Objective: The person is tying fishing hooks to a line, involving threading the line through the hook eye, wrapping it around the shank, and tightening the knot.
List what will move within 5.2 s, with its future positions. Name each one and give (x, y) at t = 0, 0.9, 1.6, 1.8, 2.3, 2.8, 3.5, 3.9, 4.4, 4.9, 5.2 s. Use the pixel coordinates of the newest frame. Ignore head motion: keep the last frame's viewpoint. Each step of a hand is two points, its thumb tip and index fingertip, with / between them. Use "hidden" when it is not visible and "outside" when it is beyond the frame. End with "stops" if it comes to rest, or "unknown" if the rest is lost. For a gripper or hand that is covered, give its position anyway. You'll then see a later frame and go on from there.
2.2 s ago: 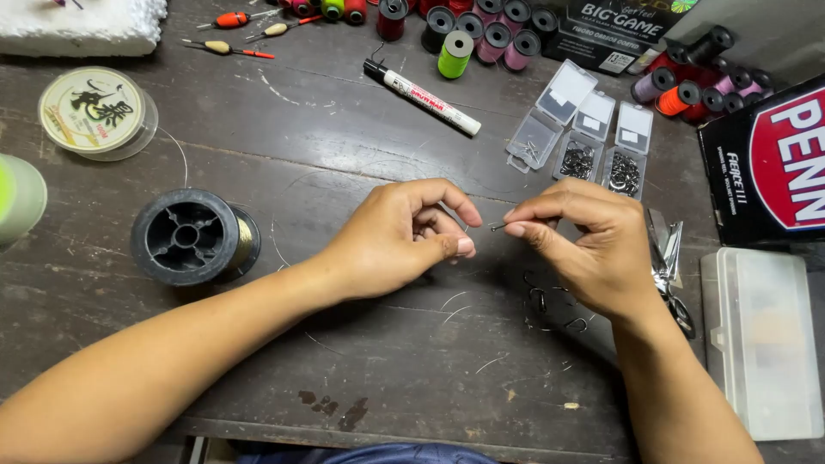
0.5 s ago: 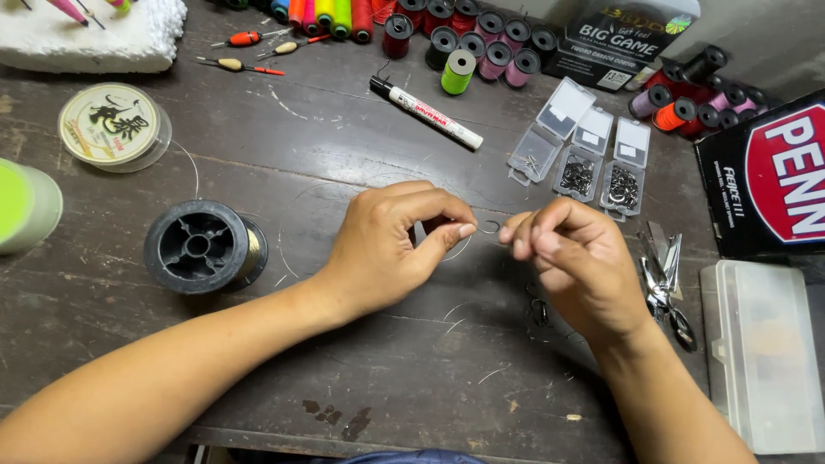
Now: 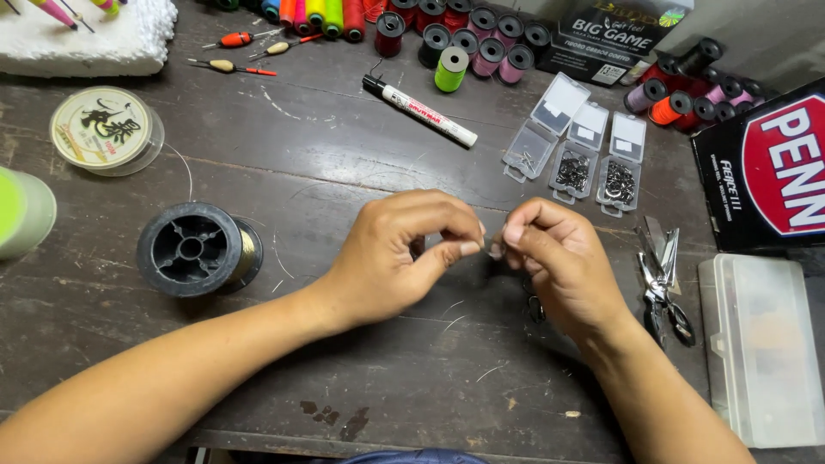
small dark metal fishing hook: (491, 249) (492, 246) (495, 264) (498, 270) (486, 230) (497, 271) (489, 237) (495, 268) (495, 263) (490, 240) (491, 266)
thin clear fishing line: (483, 240) (482, 246) (484, 262) (487, 264) (466, 243) (492, 262) (471, 246) (490, 259) (482, 253) (477, 245) (482, 251)
left hand: (478, 238)/(490, 239) (459, 232)/(475, 252) (468, 242)/(491, 270) (464, 245)/(487, 273) (456, 223)/(473, 245) (473, 256)/(477, 266) (470, 246)/(468, 248) (470, 252)/(478, 261) (474, 250)/(487, 269) (469, 233)/(473, 252) (468, 245)/(471, 265)
right hand: (506, 229)/(503, 233) (525, 251)/(522, 246) (489, 249)/(489, 248) (490, 248)/(488, 250) (458, 280)/(460, 283) (511, 254)/(508, 251) (464, 276)/(464, 278) (503, 254)/(502, 253) (485, 245)/(480, 245) (471, 261)/(470, 257) (493, 236)/(489, 243)

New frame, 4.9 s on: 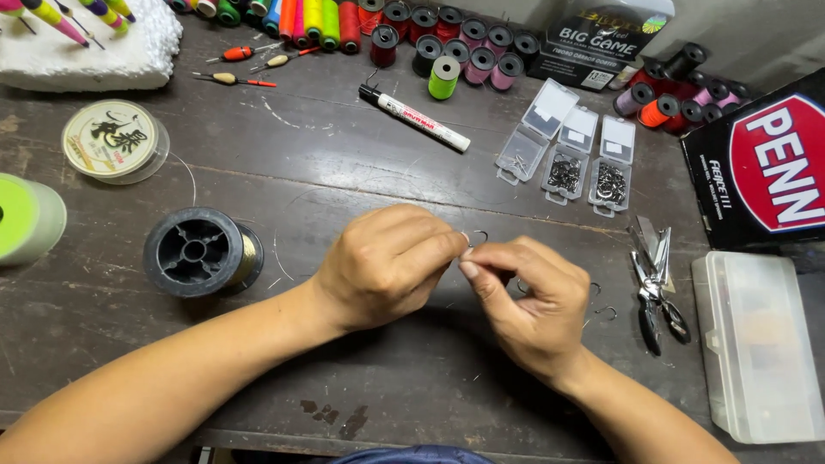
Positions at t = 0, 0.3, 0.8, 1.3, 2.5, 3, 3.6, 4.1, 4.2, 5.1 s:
small dark metal fishing hook: (478, 237) (480, 263) (473, 238) (476, 237) (480, 261) (475, 233) (474, 235) (481, 249) (476, 245) (480, 259)
right hand: (461, 259)/(460, 255) (482, 235)/(480, 241) (466, 237)/(461, 239) (479, 242)/(479, 245) (482, 233)/(481, 232) (466, 238)/(464, 236) (475, 235)/(475, 235) (475, 233)/(472, 235) (472, 239)/(469, 242) (481, 234)/(481, 236)

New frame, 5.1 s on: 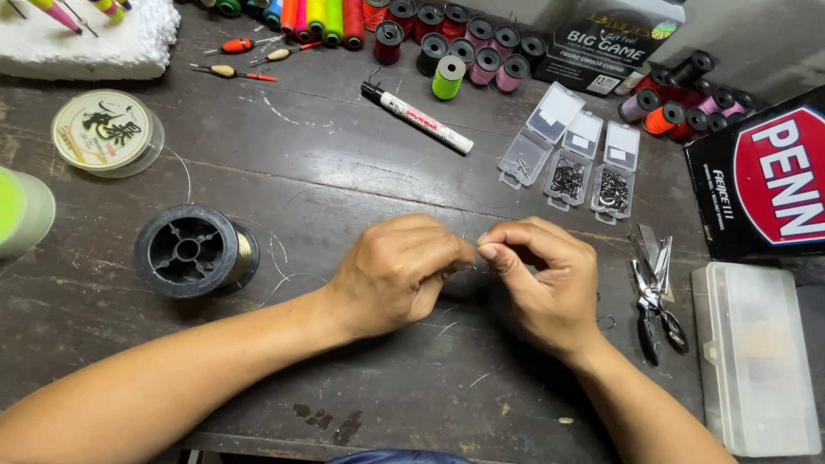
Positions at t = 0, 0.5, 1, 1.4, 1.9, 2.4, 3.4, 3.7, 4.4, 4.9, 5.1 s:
small dark metal fishing hook: (482, 266) (481, 242) (478, 240) (489, 271) (481, 240) (477, 234) (472, 229) (472, 229) (473, 233) (481, 241) (485, 249)
thin clear fishing line: (474, 256) (467, 250) (468, 244) (478, 263) (468, 250) (468, 243) (467, 240) (469, 242) (478, 249) (472, 243) (475, 251)
left hand: (459, 250)/(470, 266) (458, 244)/(461, 249) (456, 237)/(464, 256) (459, 253)/(475, 269) (463, 243)/(469, 245) (457, 239)/(467, 238) (465, 234)/(468, 236) (463, 235)/(467, 236) (465, 239)/(466, 241) (461, 247)/(462, 245) (468, 252)/(469, 255)
right hand: (484, 240)/(483, 242) (466, 250)/(466, 247) (479, 250)/(476, 249) (487, 242)/(483, 248) (468, 253)/(469, 250) (480, 238)/(479, 237) (484, 239)/(482, 232) (486, 233)/(484, 228) (513, 218)/(507, 213) (484, 242)/(493, 232) (484, 244)/(488, 242)

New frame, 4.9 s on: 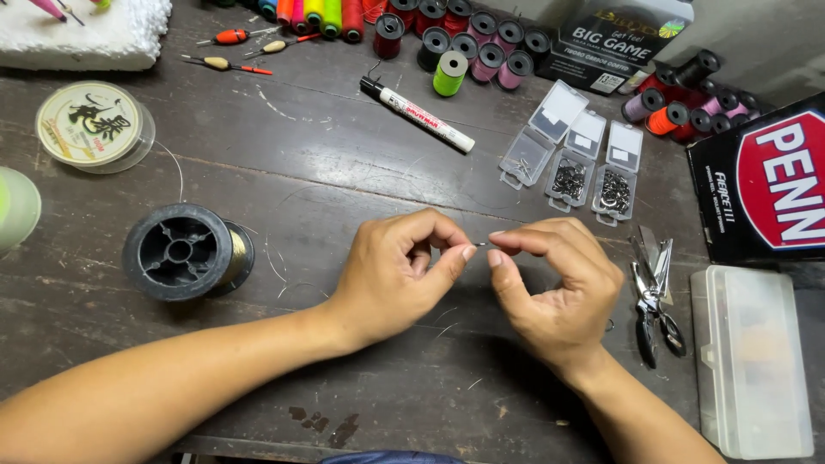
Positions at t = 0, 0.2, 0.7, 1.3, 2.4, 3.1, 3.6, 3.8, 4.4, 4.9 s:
left hand: (461, 251)/(462, 249) (468, 257)/(469, 261) (467, 257)/(466, 265) (463, 254)/(462, 256) (459, 242)/(459, 246) (471, 243)/(476, 246) stops
right hand: (486, 248)/(495, 236) (485, 249)/(489, 247) (491, 249)/(492, 249) (577, 217)/(572, 212) (495, 261)/(490, 252) (494, 240)/(488, 238) (495, 237)/(490, 232) (496, 241)/(493, 237) (504, 239)/(498, 237) (489, 255)/(487, 253)

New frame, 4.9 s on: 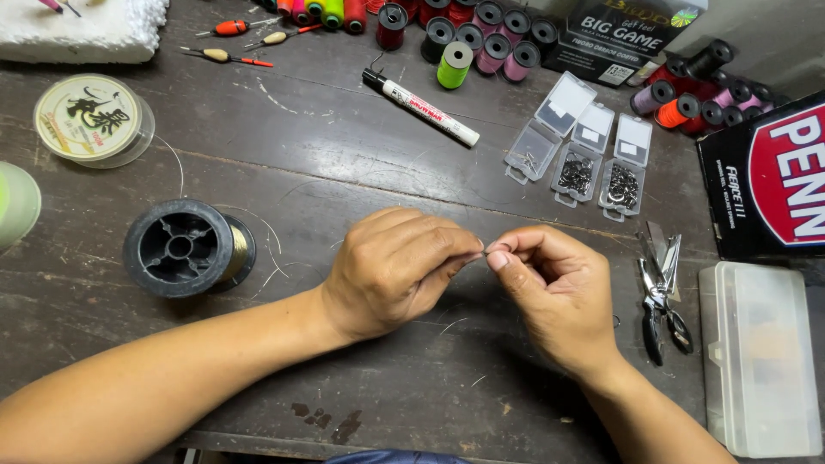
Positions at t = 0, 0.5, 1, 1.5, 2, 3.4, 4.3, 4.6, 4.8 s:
left hand: (475, 249)/(482, 246) (480, 252)/(482, 256) (476, 250)/(479, 252) (472, 243)/(475, 249) (482, 261)/(486, 250) (458, 243)/(473, 226) (469, 235)/(463, 257) (474, 230)/(412, 257) (471, 228)/(406, 249)
right hand: (493, 250)/(491, 249) (486, 258)/(486, 260) (487, 262)/(487, 259) (504, 252)/(502, 248) (496, 254)/(497, 252) (511, 248)/(513, 251) (593, 210)/(585, 229) (584, 230)/(573, 248) (594, 220)/(584, 236)

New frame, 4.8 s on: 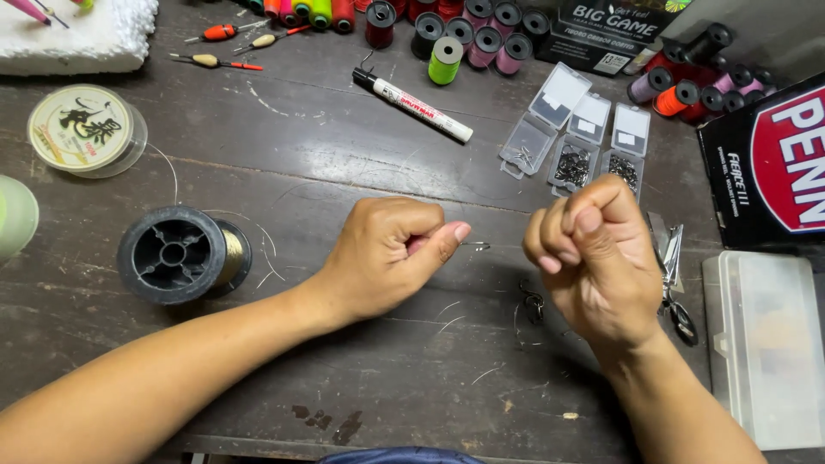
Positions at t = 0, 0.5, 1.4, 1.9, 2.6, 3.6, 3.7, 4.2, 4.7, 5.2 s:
small dark metal fishing hook: (481, 245) (486, 237) (485, 252) (481, 258) (475, 253) (469, 256) (467, 255) (459, 222) (472, 242) (464, 227)
left hand: (463, 227)/(399, 251) (464, 234)/(460, 241) (463, 234)/(404, 264) (464, 237)/(420, 270) (460, 232)/(465, 228) (452, 250)/(451, 248) (450, 245)/(443, 248) (445, 223)/(452, 221) (463, 244)/(472, 240) (459, 226)/(469, 219)
right hand: (585, 216)/(576, 232) (549, 223)/(560, 229) (490, 248)/(500, 263) (489, 250)/(501, 265) (487, 245)/(490, 250) (492, 249)/(490, 262) (491, 255)/(495, 271) (483, 267)/(486, 279) (515, 218)/(508, 235) (512, 218)/(505, 238)

